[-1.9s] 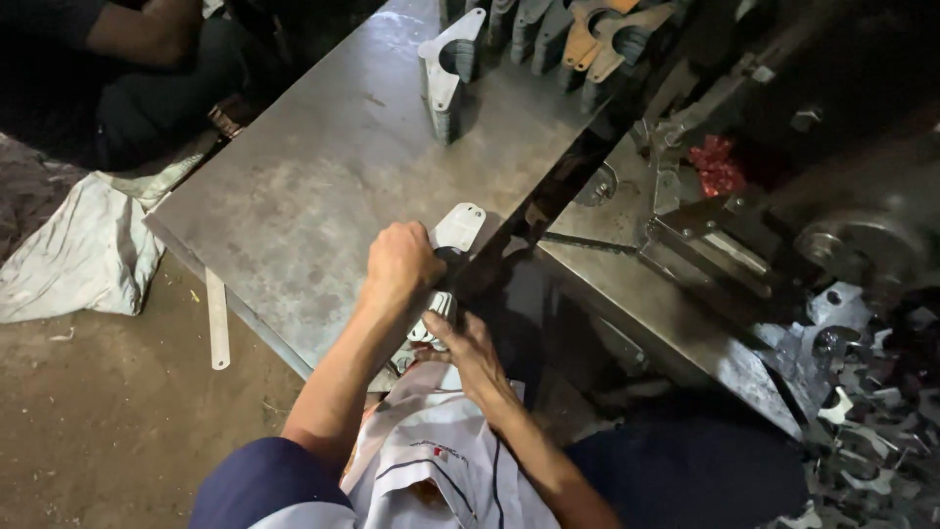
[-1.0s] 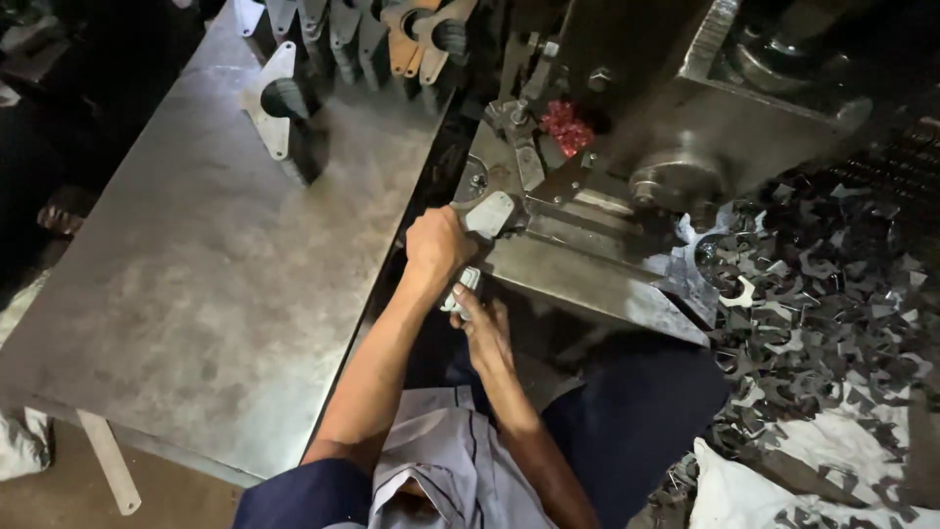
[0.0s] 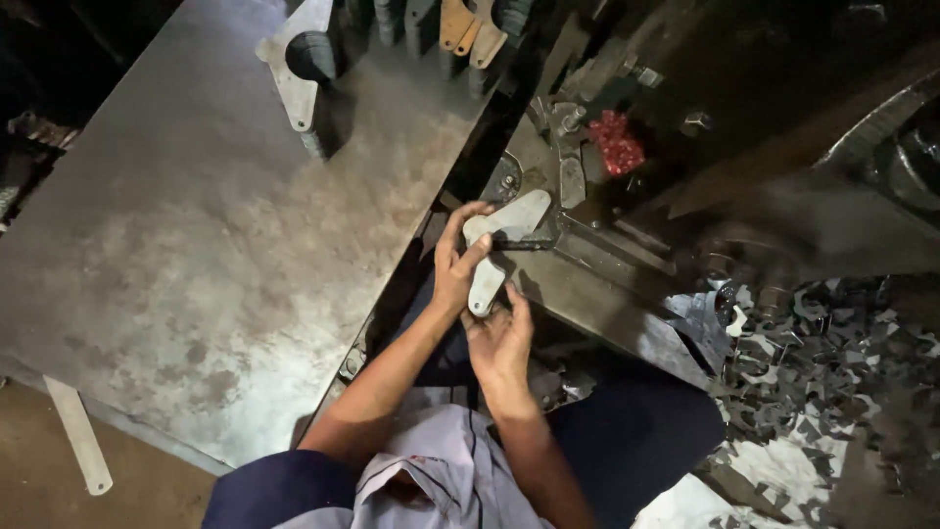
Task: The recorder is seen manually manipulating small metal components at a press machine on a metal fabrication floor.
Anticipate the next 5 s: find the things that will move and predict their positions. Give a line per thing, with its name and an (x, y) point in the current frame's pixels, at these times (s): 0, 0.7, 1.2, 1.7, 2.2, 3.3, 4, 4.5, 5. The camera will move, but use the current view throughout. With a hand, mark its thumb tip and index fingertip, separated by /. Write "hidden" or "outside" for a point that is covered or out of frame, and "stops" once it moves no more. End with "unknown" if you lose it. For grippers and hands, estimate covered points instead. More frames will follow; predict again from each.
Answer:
stack of flat Y-shaped metal plates: (493, 242) (491, 218) (499, 217) (521, 200) (520, 207) (549, 214) stops
flat Y-shaped metal plate: hidden hidden hidden hidden hidden (607, 266) (603, 246) (606, 248) (608, 254)
left hand: (489, 237)/(486, 207) (494, 209)/(494, 189) (473, 199)/(486, 178) (481, 185)/(493, 175) (489, 188)/(495, 173) (597, 242)/(581, 242) (598, 234)/(581, 251) (598, 232)/(581, 251) (570, 306)/(573, 288)
right hand: (515, 287)/(496, 272) (517, 288)/(492, 282) (512, 263)/(508, 226) (522, 244)/(507, 221) (516, 245)/(511, 221) (613, 313)/(562, 301) (608, 275)/(586, 290) (613, 273)/(591, 291) (629, 266)/(606, 278)

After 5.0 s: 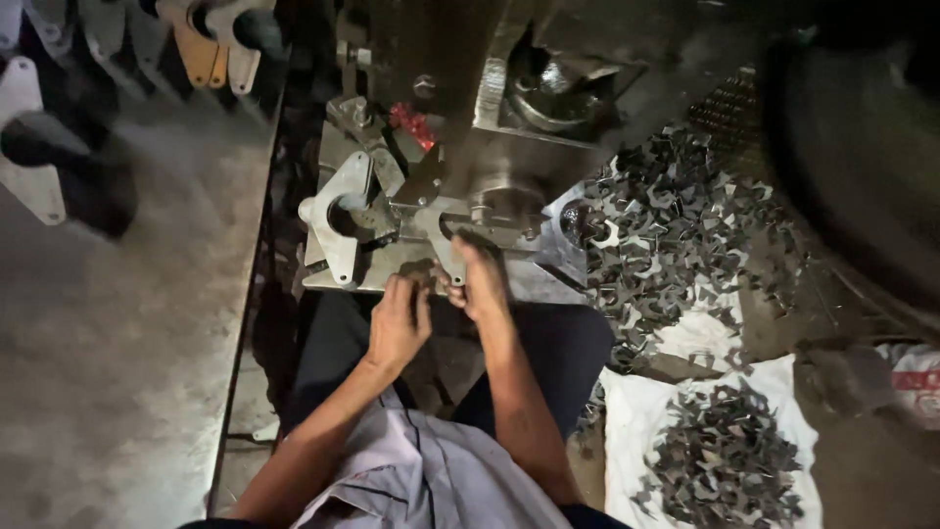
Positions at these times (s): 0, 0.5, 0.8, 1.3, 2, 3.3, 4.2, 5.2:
flat Y-shaped metal plate: (439, 235) (461, 227) (458, 209) (480, 234) (522, 245) hidden hidden hidden
flat Y-shaped metal plate: hidden hidden hidden hidden (344, 198) (453, 231) (471, 247) (521, 227)
left hand: (423, 292)/(419, 275) (437, 220)/(433, 214) (428, 235)/(434, 221) (360, 213)/(347, 190) (340, 192)/(316, 198) (434, 283)/(424, 265) (447, 277)/(458, 267) (325, 189)/(306, 202)
right hand: (459, 239)/(447, 257) (499, 228)/(479, 215) (475, 238)/(466, 238) (507, 259)/(491, 243) (571, 234)/(572, 227) (490, 247)/(461, 264) (492, 271)/(478, 259) (544, 247)/(548, 234)

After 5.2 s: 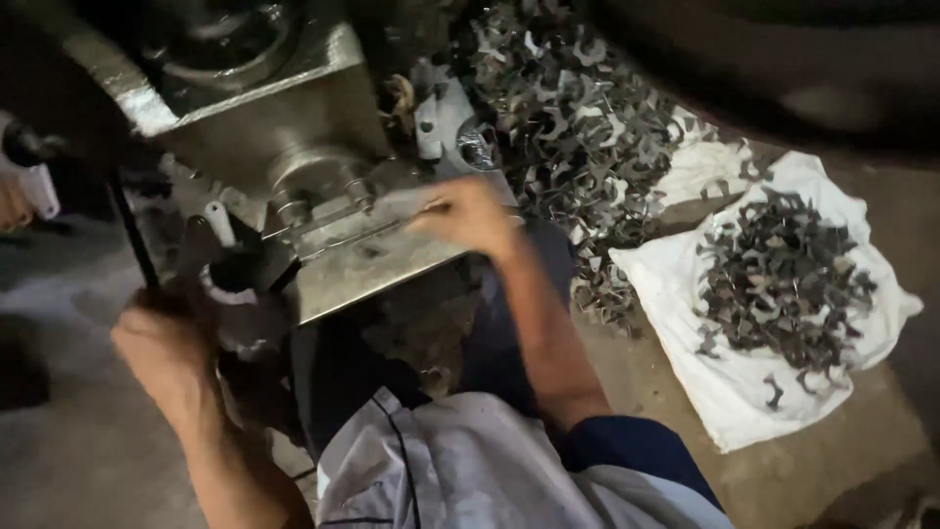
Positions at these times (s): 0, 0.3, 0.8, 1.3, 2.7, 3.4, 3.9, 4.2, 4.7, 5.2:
flat Y-shaped metal plate: (220, 306) (219, 304) (183, 330) (295, 264) (327, 247) (327, 235) (377, 207) (512, 96) hidden hidden
flat Y-shaped metal plate: hidden hidden hidden hidden hidden (188, 301) (293, 294) (307, 268) (310, 264) (330, 263)
left hand: (191, 291)/(183, 314) (225, 315)/(212, 326) (150, 324)/(161, 340) (291, 268)/(308, 293) (333, 265)/(328, 255) (186, 307)/(173, 343) (278, 297)/(280, 312) (291, 263)/(302, 289) (309, 285)/(312, 301) (319, 280)/(292, 263)
right hand: (431, 209)/(429, 193) (447, 189)/(435, 205) (409, 251)/(402, 255) (335, 275)/(342, 302) (384, 263)/(377, 270) (358, 245)/(349, 228) (395, 205)/(396, 201) (439, 203)/(411, 220) (339, 283)/(342, 289) (372, 244)/(358, 253)

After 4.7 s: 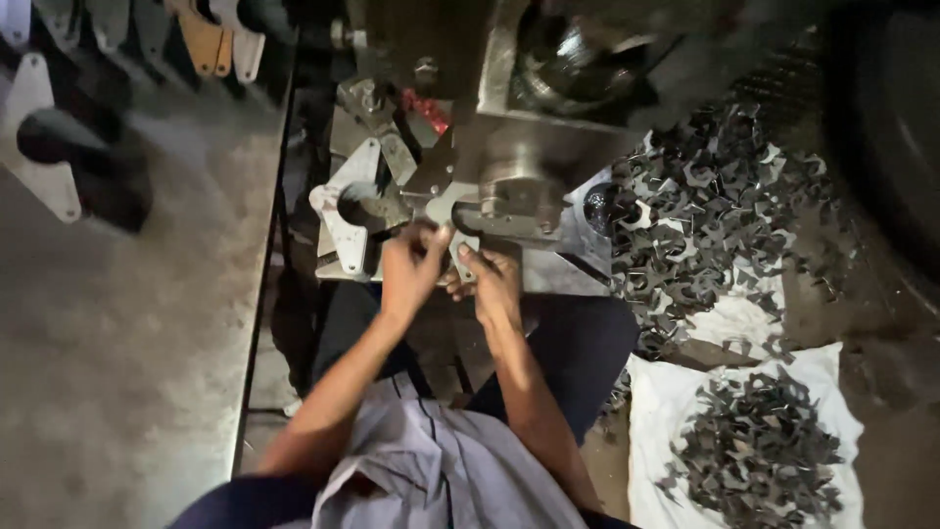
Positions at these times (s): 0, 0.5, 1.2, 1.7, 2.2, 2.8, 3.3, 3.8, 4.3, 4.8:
flat Y-shaped metal plate: (452, 220) (473, 231) (489, 223) (477, 217) (581, 238) hidden hidden hidden hidden hidden
flat Y-shaped metal plate: hidden hidden hidden (343, 188) (343, 211) (435, 234) (445, 207) (463, 225) (483, 214) (486, 203)
left hand: (444, 237)/(435, 251) (456, 239)/(450, 212) (437, 255)/(447, 243) (340, 189)/(314, 209) (328, 191)/(314, 206) (425, 226)/(414, 241) (428, 241)/(425, 252) (439, 260)/(432, 244) (472, 199)/(470, 201) (447, 240)/(454, 228)
right hand: (462, 250)/(458, 256) (518, 239)/(492, 237) (508, 245)/(500, 238) (496, 233)/(535, 205) (626, 235)/(618, 226) (463, 274)/(436, 289) (456, 233)/(448, 257) (486, 220)/(455, 245) (562, 232)/(536, 212) (508, 233)/(498, 221)

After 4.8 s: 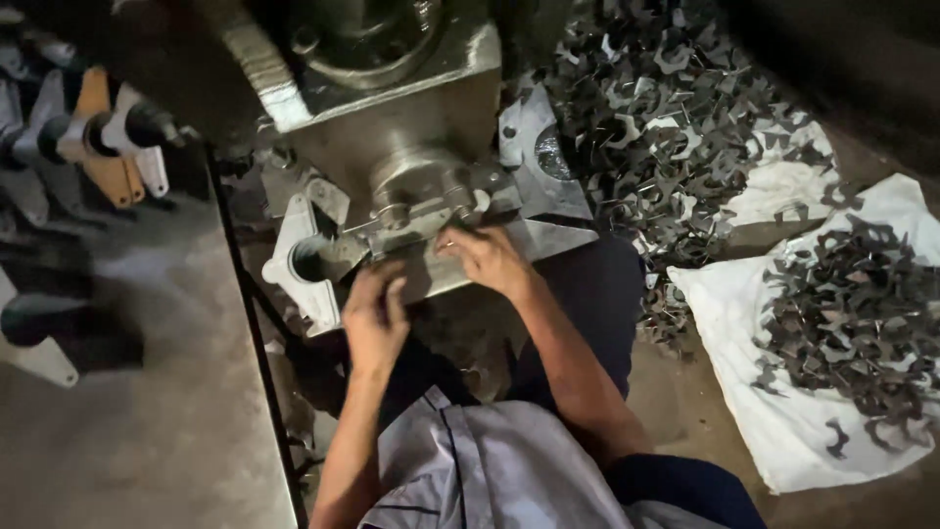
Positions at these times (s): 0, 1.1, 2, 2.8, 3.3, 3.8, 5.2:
flat Y-shaped metal plate: hidden hidden (380, 241) (423, 208) (415, 205) (427, 208) hidden
flat Y-shaped metal plate: hidden hidden hidden hidden hidden (312, 227) (391, 252)
right hand: (457, 242)/(440, 236) (474, 253)/(458, 261) (423, 222)/(400, 253) (435, 238)/(431, 237) (430, 232)/(424, 223) (441, 228)/(438, 205) (427, 271)/(410, 283)

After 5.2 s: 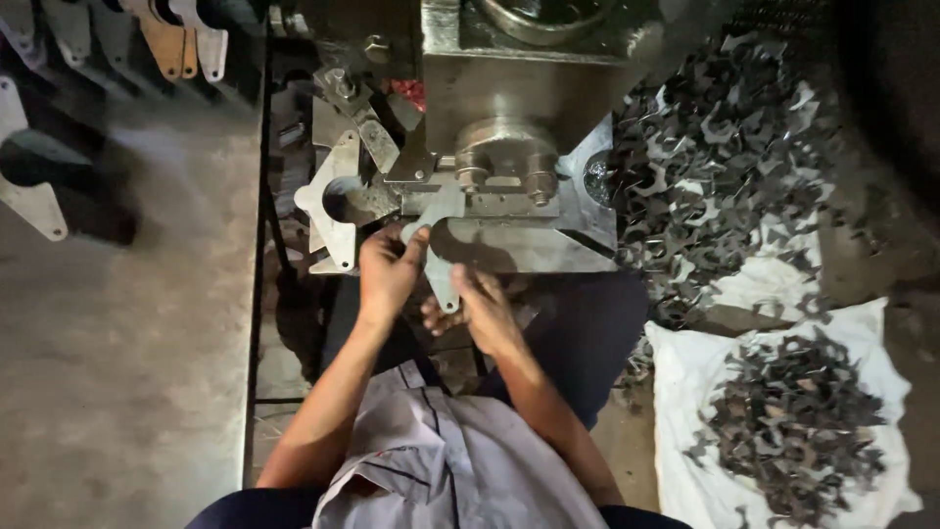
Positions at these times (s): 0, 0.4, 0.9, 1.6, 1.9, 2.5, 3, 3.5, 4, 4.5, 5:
flat Y-shaped metal plate: (432, 240) (424, 199) (428, 198) (450, 229) (464, 196) (444, 200) (627, 194) hidden hidden hidden hidden
flat Y-shaped metal plate: hidden hidden hidden hidden hidden hidden (315, 211) (429, 214) (427, 205) (451, 219) (461, 197)
left hand: (423, 230)/(422, 244) (410, 216)/(411, 236) (419, 248)/(414, 240) (429, 197)/(432, 204) (448, 225)/(458, 209) (336, 205)/(305, 183) (326, 200)/(306, 207) (415, 189)/(413, 219) (417, 243)/(414, 252) (436, 226)/(428, 201) (427, 225)/(434, 213)
right hand: (464, 269)/(439, 274) (440, 218)/(435, 237) (450, 202)/(440, 224) (516, 237)/(488, 234) (474, 223)/(461, 222) (470, 218)/(510, 181) (626, 208)/(612, 201) (467, 241)/(450, 255) (444, 224)/(434, 246) (489, 213)/(469, 215) (476, 229)/(458, 224)

